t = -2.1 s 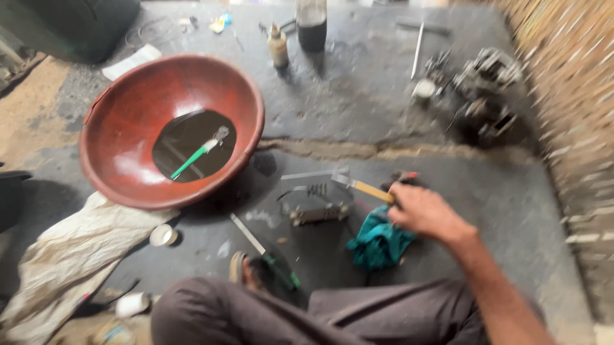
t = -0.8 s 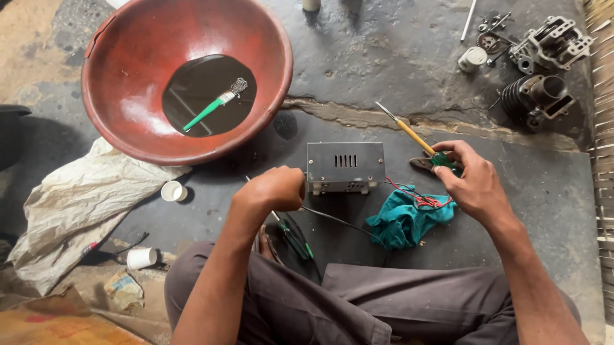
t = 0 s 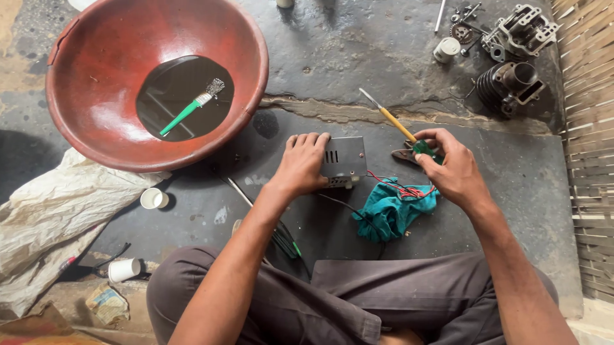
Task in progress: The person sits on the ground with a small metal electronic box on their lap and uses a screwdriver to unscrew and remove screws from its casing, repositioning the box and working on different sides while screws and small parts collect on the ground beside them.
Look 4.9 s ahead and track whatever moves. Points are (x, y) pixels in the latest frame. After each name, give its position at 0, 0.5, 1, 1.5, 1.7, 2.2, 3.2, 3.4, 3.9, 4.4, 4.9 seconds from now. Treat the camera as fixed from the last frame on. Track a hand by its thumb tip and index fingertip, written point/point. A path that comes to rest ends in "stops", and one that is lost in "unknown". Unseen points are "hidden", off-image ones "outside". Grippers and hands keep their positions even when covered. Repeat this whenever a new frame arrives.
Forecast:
green-handled screwdriver with yellow shaft: (402, 128) (417, 133) (399, 131) (382, 134) (379, 136) (378, 145) (378, 142) (380, 142) (374, 141) (382, 143) (382, 145)
left hand: (323, 178)/(326, 134) (348, 162)/(340, 104) (365, 161)/(369, 151) (361, 160)/(363, 154) (362, 160)/(364, 155) (363, 163)/(364, 155) (364, 161)/(363, 156) (363, 161)/(362, 157) (365, 161)/(362, 157) (367, 162)/(364, 156) (366, 165)/(367, 158)
right hand: (420, 157)/(420, 139) (446, 153)/(447, 140) (419, 108)/(451, 71) (385, 112)/(401, 70) (380, 111)/(393, 77) (419, 81)/(399, 115) (387, 132)/(393, 120) (393, 135)/(402, 120) (386, 138)/(395, 126) (387, 134)/(404, 117) (392, 144)/(396, 127)

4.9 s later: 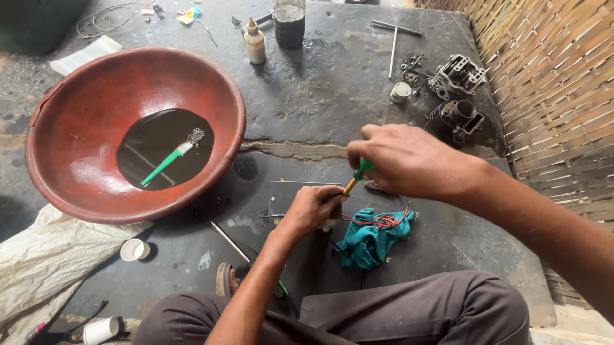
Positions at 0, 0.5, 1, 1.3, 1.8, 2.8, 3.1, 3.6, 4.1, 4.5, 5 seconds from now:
green-handled screwdriver with yellow shaft: (355, 179) (358, 180) (355, 169) (359, 167) (359, 168) (351, 169) (348, 168) (350, 170) (349, 169) (347, 165) (353, 168)
left hand: (344, 198)/(344, 192) (345, 198)/(344, 194) (344, 192)/(341, 188) (346, 189)/(345, 185) (347, 187)/(344, 184) (344, 188)/(338, 186) (345, 187)/(341, 185) (343, 186)/(337, 184) (343, 185)/(338, 184) (338, 186)/(336, 184) (339, 188)/(337, 184)
right hand: (362, 178)/(363, 163) (363, 179)/(360, 148) outside (362, 151)/(365, 118) (360, 147)/(380, 130) (344, 144)/(351, 121) (439, 95)/(418, 110) (348, 153)/(375, 145) (347, 153)/(366, 144) (350, 157)/(349, 140) (360, 156)/(358, 140)

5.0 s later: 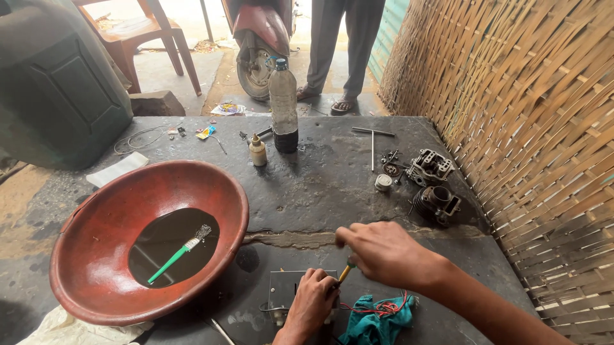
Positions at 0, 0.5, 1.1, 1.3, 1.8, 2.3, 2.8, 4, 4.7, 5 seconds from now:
green-handled screwdriver with yellow shaft: (347, 269) (347, 274) (347, 272) (348, 273) (351, 268) (293, 268) (279, 269) stops
left hand: (337, 291)/(335, 286) (339, 293)/(337, 288) (336, 294)/(337, 287) (335, 295)/(339, 288) (336, 294)/(338, 288) (276, 286)/(285, 276) (271, 287)/(280, 282) (273, 290)/(279, 286) (279, 283)/(281, 279) (278, 283)/(280, 280)
right hand: (350, 260)/(347, 244) (348, 268)/(355, 253) (352, 270)/(352, 245) (353, 274)/(352, 248) (356, 261)/(358, 246) (290, 256)/(300, 245) (271, 257)/(277, 246) (266, 270)/(282, 252) (275, 265)/(283, 255) (270, 267)/(286, 248)

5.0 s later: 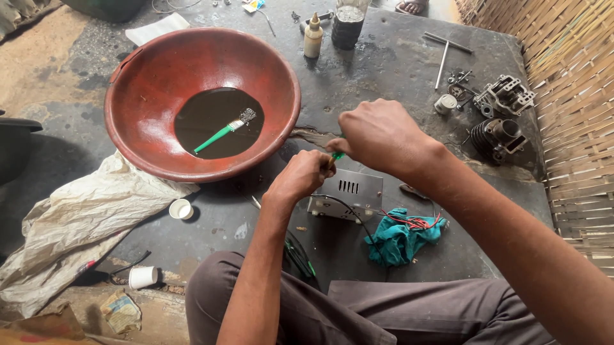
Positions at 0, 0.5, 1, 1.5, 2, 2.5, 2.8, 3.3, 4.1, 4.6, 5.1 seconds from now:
left hand: (327, 172)/(329, 170) (332, 173)/(328, 171) (332, 175)/(329, 171) (334, 175)/(324, 172) (329, 175)/(325, 172) (331, 178)/(327, 174) (330, 180)/(327, 174) (313, 178)/(319, 177) stops
right hand: (332, 152)/(352, 136) (338, 151)/(341, 136) (335, 151)/(347, 131) (334, 153)/(351, 137) (337, 150)/(336, 131) (335, 146)/(352, 137) (333, 149)/(353, 136) (335, 152)/(347, 134) (342, 154)/(338, 130) (341, 156)/(348, 127) (355, 150)/(357, 127)

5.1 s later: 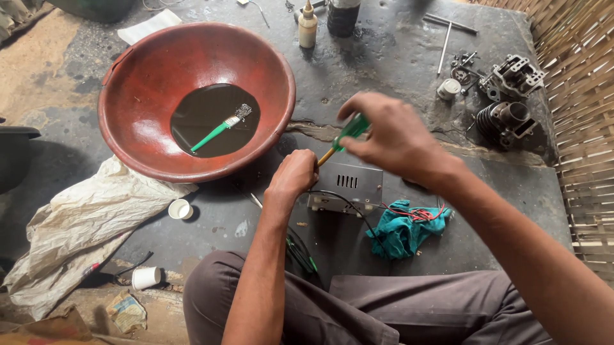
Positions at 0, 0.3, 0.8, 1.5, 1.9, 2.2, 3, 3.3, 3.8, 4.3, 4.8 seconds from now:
green-handled screwdriver with yellow shaft: (332, 150) (386, 136) (433, 210) (428, 204) (424, 205) (424, 210) (424, 207) (422, 213) (426, 214) (429, 214) (429, 209)
large red plastic basin: (197, 102) (197, 102) (197, 102) (197, 102) (193, 95) (183, 88) (149, 42) (156, 57) stops
left hand: (312, 177)/(315, 173) (314, 175)/(312, 172) (372, 194)/(367, 187) (337, 142)/(351, 155) (239, 141)/(253, 159) (223, 135)/(230, 147) (202, 96)/(203, 110) (247, 169)/(244, 170) (244, 171)/(245, 168) (240, 172)/(247, 168) (340, 194)/(335, 153)
right hand: (344, 144)/(347, 121) (428, 100)/(416, 96) (433, 161)/(421, 161) (428, 157)/(416, 157) (419, 161)/(408, 160) (416, 166)/(406, 164) (415, 166)/(404, 164) (411, 170)/(401, 168) (415, 171)/(404, 169) (417, 171)/(407, 168) (418, 168)/(408, 164)

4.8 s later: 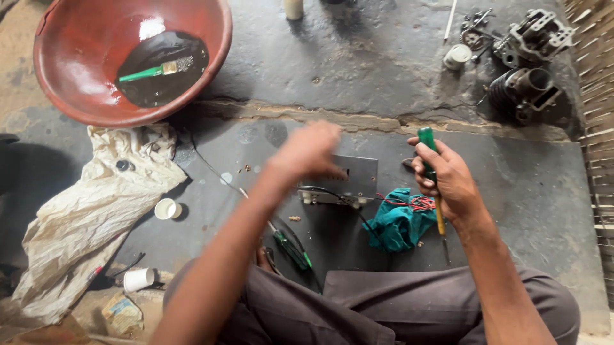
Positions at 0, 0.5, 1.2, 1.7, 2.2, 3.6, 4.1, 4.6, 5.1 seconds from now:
grey metal electronic box: (339, 180) (334, 172) (361, 147) (364, 147) (360, 157) (334, 169) (344, 169) stops
green-handled screwdriver with yellow shaft: (436, 192) (438, 188) (438, 173) (407, 176) (412, 163) (346, 159) (346, 110) (333, 124) (332, 126)
left hand: (339, 179)/(333, 135) (358, 191)/(355, 151) (345, 165)/(342, 111) (344, 168)/(350, 109) (333, 174)/(341, 129) (294, 162)/(297, 155) (331, 171)/(346, 148) (326, 157)/(333, 154) (328, 159)/(335, 158)
right hand: (421, 147)/(412, 143) (424, 145)/(416, 140) (413, 156)/(418, 131) (384, 180)/(391, 131) (375, 182)/(400, 148) (330, 180)/(346, 136) (337, 104)/(338, 87) (316, 113)/(330, 70) (310, 117)/(331, 77)

